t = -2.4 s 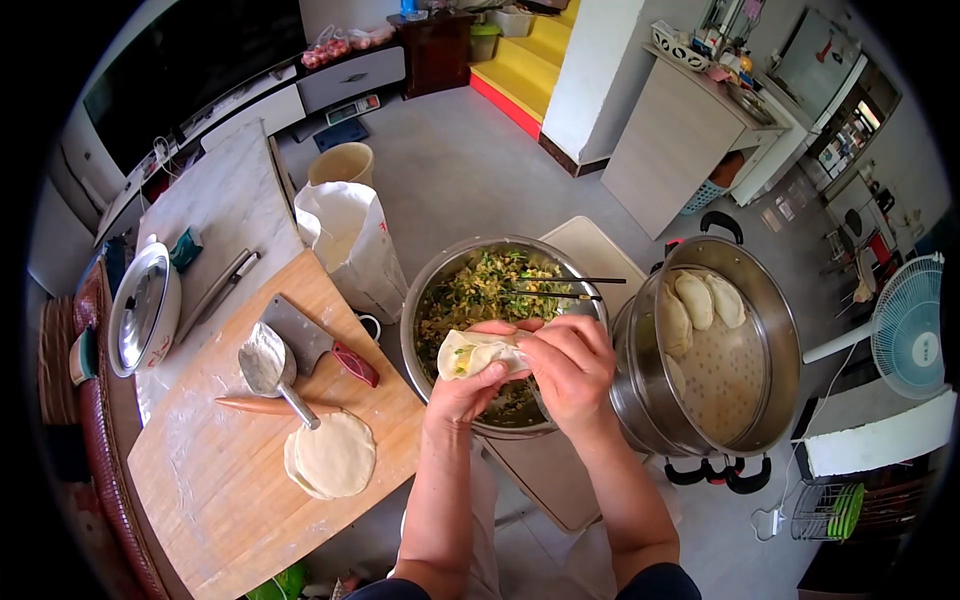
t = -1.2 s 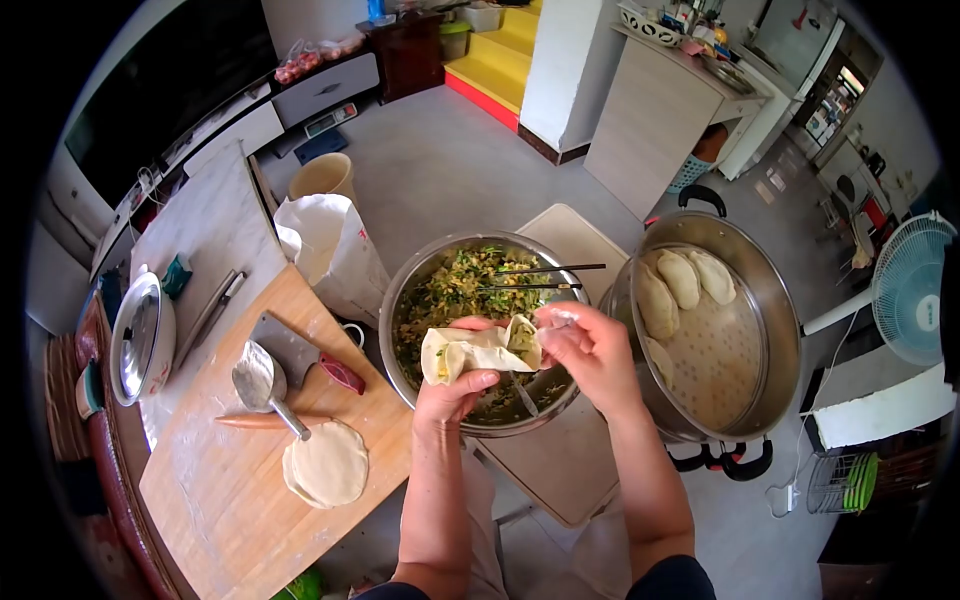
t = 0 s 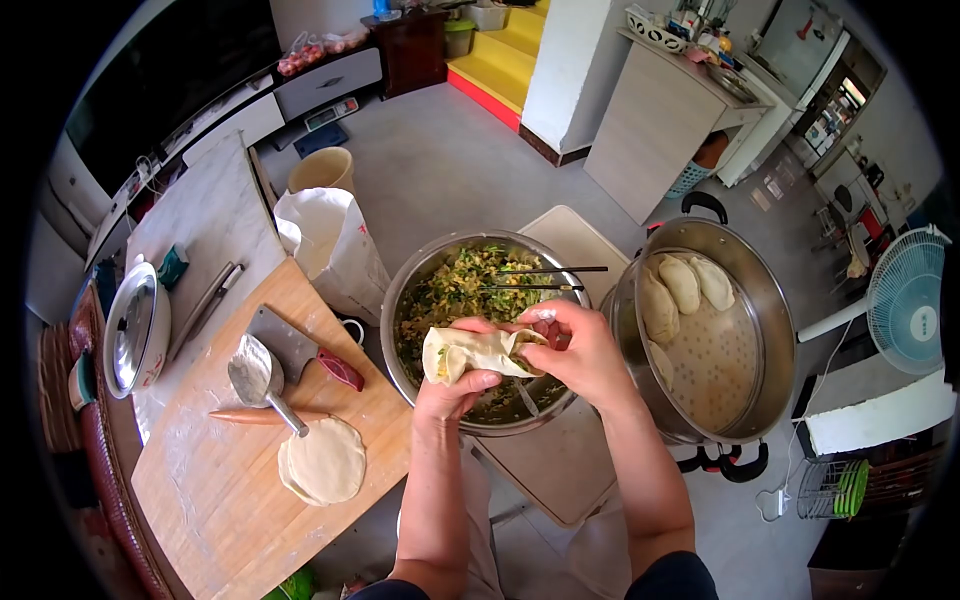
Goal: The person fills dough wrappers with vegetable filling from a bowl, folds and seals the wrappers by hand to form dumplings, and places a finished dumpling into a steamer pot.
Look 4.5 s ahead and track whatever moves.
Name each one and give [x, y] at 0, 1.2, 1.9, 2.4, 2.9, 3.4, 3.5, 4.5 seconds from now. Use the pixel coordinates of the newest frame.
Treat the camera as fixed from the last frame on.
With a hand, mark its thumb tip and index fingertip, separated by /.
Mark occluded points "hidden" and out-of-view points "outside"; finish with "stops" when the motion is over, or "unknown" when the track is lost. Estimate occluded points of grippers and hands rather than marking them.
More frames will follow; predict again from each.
vegetable-filled dough dumpling: [482, 352] [459, 345] [463, 344] [480, 344] [487, 344] [482, 342] [481, 342] [498, 343]
left hand: [496, 382]/[480, 327] [477, 370]/[462, 318] [473, 369]/[456, 316] [493, 370]/[481, 318] [494, 369]/[483, 318] [487, 365]/[474, 318] [487, 366]/[475, 318] [510, 369]/[499, 321]
right hand: [524, 351]/[524, 323] [533, 340]/[505, 328] [527, 349]/[534, 345] [556, 359]/[531, 343] [567, 352]/[558, 340] [537, 353]/[537, 329] [538, 353]/[538, 329] [553, 344]/[561, 335]

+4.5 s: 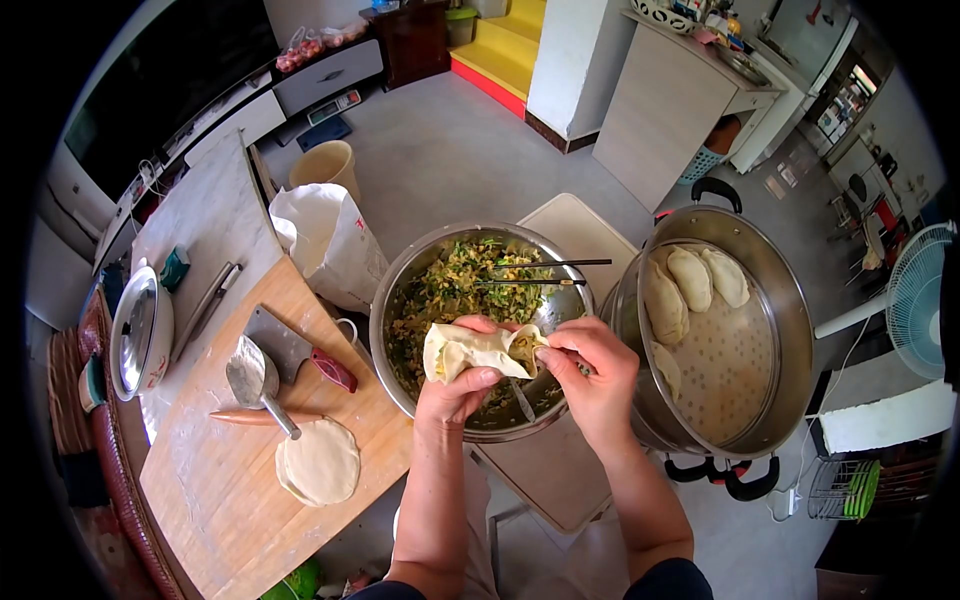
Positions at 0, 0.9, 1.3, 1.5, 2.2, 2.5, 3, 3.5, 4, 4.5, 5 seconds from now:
vegetable-filled dough dumpling: [482, 349] [351, 369] [172, 460] [166, 476] [172, 442] [247, 385] [400, 343] [442, 341] [469, 341] [487, 332] [491, 341]
left hand: [495, 378]/[485, 324] [350, 397]/[338, 341] [176, 475]/[162, 444] [169, 489]/[157, 462] [175, 458]/[164, 423] [249, 412]/[239, 358] [408, 375]/[389, 313] unknown
right hand: [543, 351]/[551, 341] [411, 358]/[400, 322] [252, 383]/[242, 374] [261, 389]/[254, 378] [232, 380]/[223, 359] [304, 383]/[297, 361] [498, 354]/[501, 334] [521, 347]/[526, 318] [533, 348]/[539, 323] [555, 350]/[554, 330] [556, 345]/[563, 329]

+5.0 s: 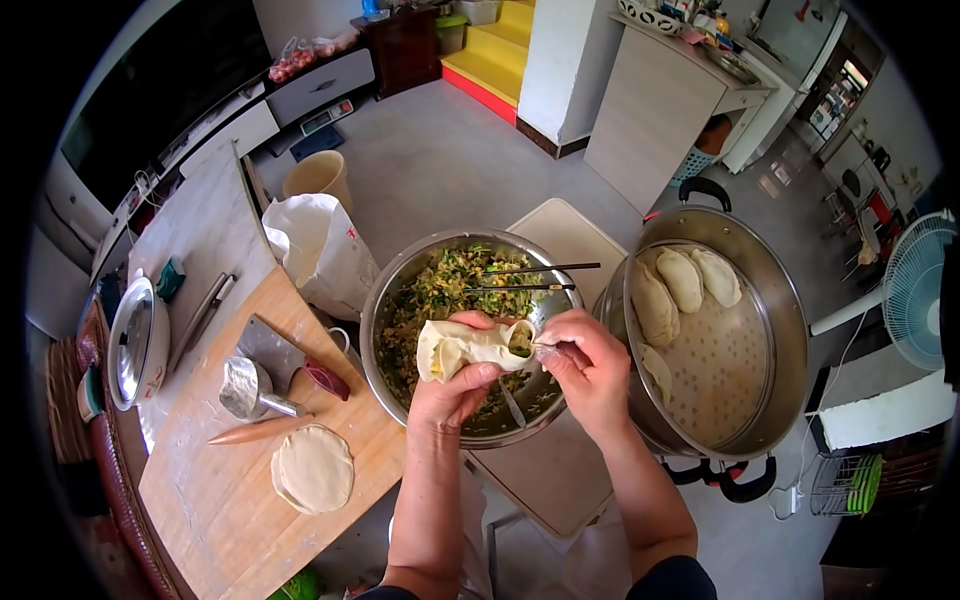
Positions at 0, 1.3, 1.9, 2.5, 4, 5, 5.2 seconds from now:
left hand: [492, 371]/[481, 317] [508, 364]/[487, 311] [506, 366]/[486, 312] [504, 369]/[486, 315] [514, 372]/[497, 319] unknown

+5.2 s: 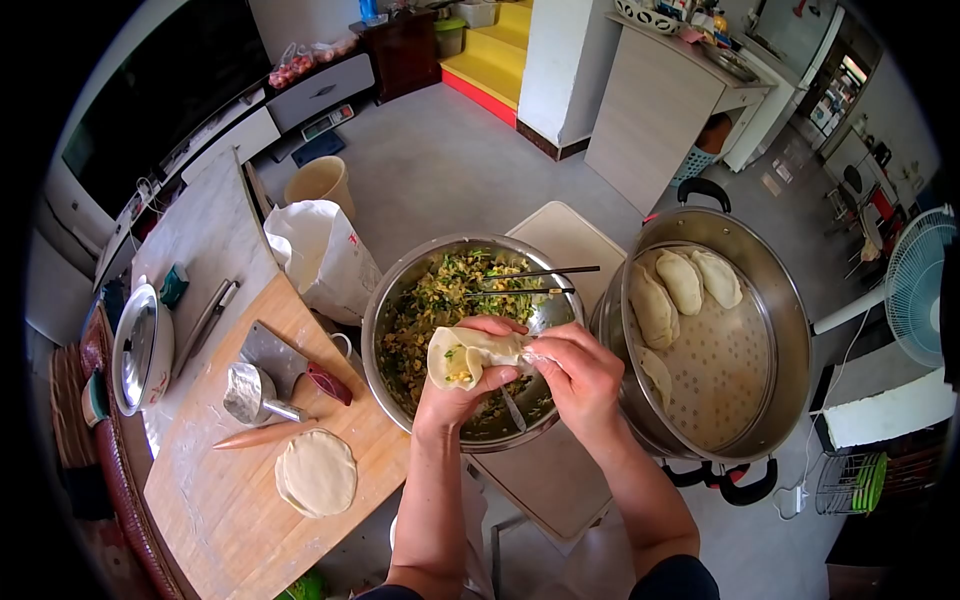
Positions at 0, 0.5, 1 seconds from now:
left hand: [518, 375]/[504, 331] [521, 372]/[507, 330] [497, 376]/[478, 315]

